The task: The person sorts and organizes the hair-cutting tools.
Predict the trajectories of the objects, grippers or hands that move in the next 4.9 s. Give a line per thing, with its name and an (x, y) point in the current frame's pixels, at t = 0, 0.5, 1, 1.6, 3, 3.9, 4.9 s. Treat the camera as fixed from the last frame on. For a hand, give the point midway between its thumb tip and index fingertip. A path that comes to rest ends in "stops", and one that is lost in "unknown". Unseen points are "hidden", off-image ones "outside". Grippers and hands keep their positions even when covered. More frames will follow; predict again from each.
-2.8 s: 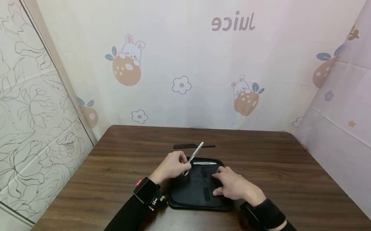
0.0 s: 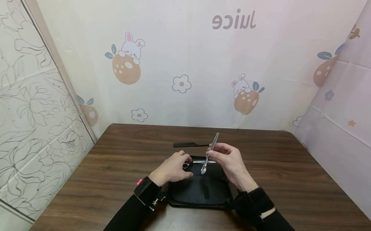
silver straight hair scissors: (209, 154) (211, 155) (211, 158) (212, 162) (218, 171) (220, 171) (216, 171)
left hand: (198, 169) (194, 176) stops
right hand: (217, 150) (217, 151) (215, 155) (215, 160) (221, 171) (227, 173) (221, 172)

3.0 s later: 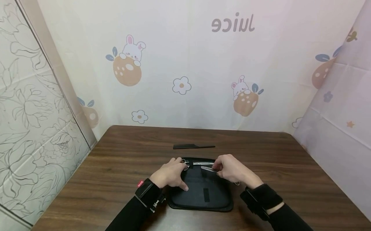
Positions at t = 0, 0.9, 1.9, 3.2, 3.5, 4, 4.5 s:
silver straight hair scissors: (218, 173) (221, 173) (216, 173) (212, 172) (210, 172) stops

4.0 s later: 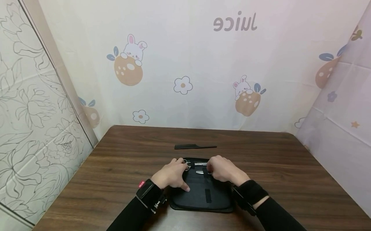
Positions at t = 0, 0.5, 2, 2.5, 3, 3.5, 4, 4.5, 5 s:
right hand: (216, 173) (216, 173) (225, 174) (224, 174) (222, 174) (221, 173) stops

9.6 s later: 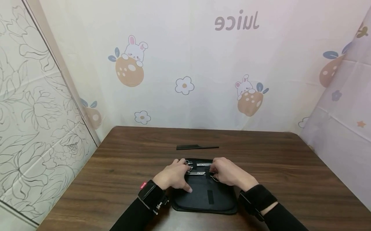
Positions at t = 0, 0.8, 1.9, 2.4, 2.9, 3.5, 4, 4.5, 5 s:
black tail comb: (197, 147) (197, 147) (197, 147) (196, 147) (197, 149) (202, 150) (205, 153) stops
right hand: (218, 175) (217, 166) (212, 146) (208, 151) (211, 153) (216, 155) (216, 153) (214, 157) (217, 155)

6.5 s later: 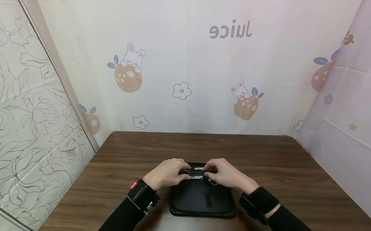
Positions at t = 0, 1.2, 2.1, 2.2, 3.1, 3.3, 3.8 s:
black tail comb: (198, 172) (195, 176) (187, 186) (186, 186) (180, 190) (180, 191) (182, 196)
left hand: (196, 174) (198, 176) (188, 185) (187, 186) (176, 189) (176, 190) (176, 194)
right hand: (209, 173) (209, 178) (218, 185) stops

